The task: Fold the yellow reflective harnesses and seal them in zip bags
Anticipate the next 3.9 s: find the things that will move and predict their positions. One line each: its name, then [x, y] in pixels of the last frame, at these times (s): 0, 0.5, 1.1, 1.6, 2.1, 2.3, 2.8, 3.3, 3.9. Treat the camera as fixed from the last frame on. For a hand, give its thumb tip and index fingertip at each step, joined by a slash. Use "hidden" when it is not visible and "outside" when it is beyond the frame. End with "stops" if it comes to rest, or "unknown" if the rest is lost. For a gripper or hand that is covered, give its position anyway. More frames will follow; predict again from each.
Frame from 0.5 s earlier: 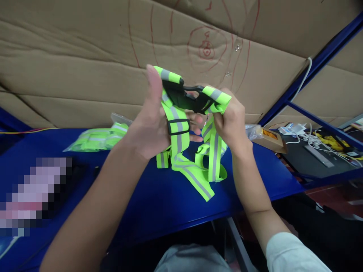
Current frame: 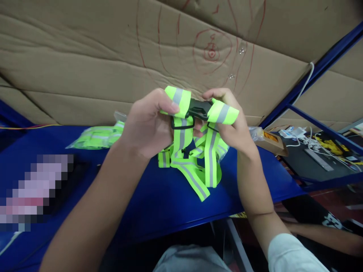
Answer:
yellow reflective harness with black buckle: [196, 132] [194, 132] [188, 138] [185, 133] [182, 127] [190, 137] [192, 134] [195, 136] [196, 140]
right hand: [210, 111]/[201, 97] [220, 111]/[208, 95] [189, 125]/[183, 117] [189, 113]/[183, 114] [186, 111]/[182, 109] [194, 129]/[190, 107] [197, 126]/[192, 102] [200, 132]/[195, 106] [200, 124]/[196, 120]

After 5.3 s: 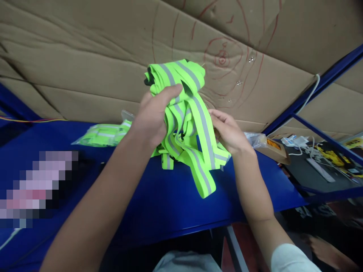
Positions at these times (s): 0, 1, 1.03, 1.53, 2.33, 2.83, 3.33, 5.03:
yellow reflective harness with black buckle: [181, 110] [176, 96] [176, 97] [170, 97] [195, 122] [207, 129] [207, 125] [197, 121]
right hand: [205, 113]/[199, 118] [201, 120]/[190, 111] [200, 122]/[189, 114] [200, 130]/[187, 124] [216, 112]/[206, 104] [208, 111]/[212, 100] [214, 108]/[210, 96] [195, 127]/[189, 116]

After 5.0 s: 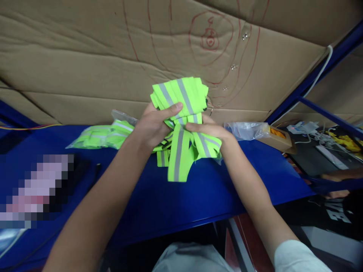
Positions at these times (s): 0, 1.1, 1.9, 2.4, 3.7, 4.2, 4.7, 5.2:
yellow reflective harness with black buckle: [183, 113] [191, 119] [190, 98] [177, 99] [195, 113] [186, 151] [176, 143] [180, 147]
left hand: [187, 105]/[182, 92] [173, 110]/[174, 66] [186, 89]/[202, 95] [179, 94]/[186, 88] [186, 125]/[180, 101] [194, 155]/[189, 143] [183, 146]/[178, 138] [185, 148]/[181, 139]
right hand: [179, 120]/[175, 109] [196, 97]/[187, 93] [190, 113]/[203, 83] [202, 103]/[197, 78] [190, 117]/[199, 110] [184, 157]/[189, 140] [240, 125]/[244, 122] [242, 127]/[242, 128]

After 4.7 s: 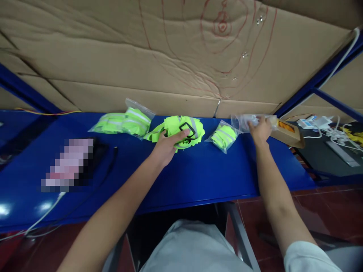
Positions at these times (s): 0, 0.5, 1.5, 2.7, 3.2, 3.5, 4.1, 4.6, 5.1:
yellow reflective harness with black buckle: [184, 131] [187, 136] [189, 136] [184, 132] [188, 126] [190, 135] [183, 138] [175, 141] [183, 169]
clear zip bag: [251, 123] [251, 122] [207, 121] [197, 127] [175, 117] [172, 131] [180, 143] [176, 142] [182, 166]
right hand: [246, 119]/[250, 115] [247, 120]/[247, 122] [208, 133]/[206, 132] [189, 139]/[194, 133] [201, 130]/[202, 123] [200, 129]/[195, 131] [189, 140]/[195, 147] [191, 145]/[184, 146] [196, 147]/[195, 149]

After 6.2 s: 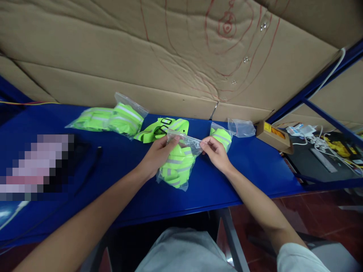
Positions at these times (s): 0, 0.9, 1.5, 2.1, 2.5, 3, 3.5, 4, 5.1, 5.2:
yellow reflective harness with black buckle: [178, 163] [179, 165] [182, 172] [183, 176] [183, 179] [184, 181] [184, 180] [185, 180] [186, 186] [187, 186]
clear zip bag: [179, 159] [179, 162] [182, 169] [183, 173] [183, 177] [184, 179] [184, 177] [185, 178] [185, 186] [186, 186]
left hand: [183, 136]/[184, 139] [179, 135]/[183, 142] [189, 143]/[191, 149] [194, 152]/[193, 148] [197, 157]/[197, 151] [189, 146]/[189, 151] [188, 146]/[188, 147] [185, 147]/[185, 148] [192, 154]/[191, 155] [192, 154]/[191, 156]
right hand: [200, 143]/[202, 148] [198, 146]/[201, 150] [197, 149]/[200, 152] [196, 152]/[199, 153] [193, 153]/[197, 155] [192, 153]/[196, 155] [192, 153]/[193, 153] [192, 153]/[193, 153] [192, 156]/[193, 156] [192, 157]/[194, 157]

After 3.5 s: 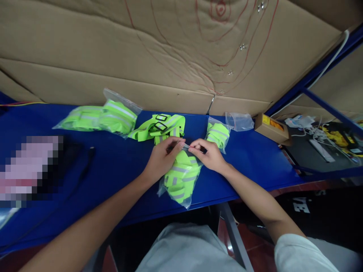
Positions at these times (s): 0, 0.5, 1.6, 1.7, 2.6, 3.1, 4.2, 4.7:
yellow reflective harness with black buckle: [181, 177] [183, 177] [184, 183] [185, 183] [186, 180] [185, 160] stops
clear zip bag: [181, 175] [183, 175] [183, 183] [184, 183] [186, 176] [185, 157] [186, 160] [186, 160]
small bagged yellow harness: [218, 134] [218, 134] [218, 134] [218, 134] [218, 134] [230, 128] stops
left hand: [184, 143]/[185, 144] [181, 143]/[181, 144] [188, 150]/[187, 151] [188, 151]/[187, 152] [192, 157]/[192, 148] [185, 142]/[179, 138] stops
right hand: [189, 149]/[190, 150] [189, 150]/[189, 149] [188, 153]/[190, 153] [188, 153]/[190, 154] [196, 142]/[195, 149] [199, 120]/[199, 134] [196, 107]/[195, 115] [198, 107]/[196, 114]

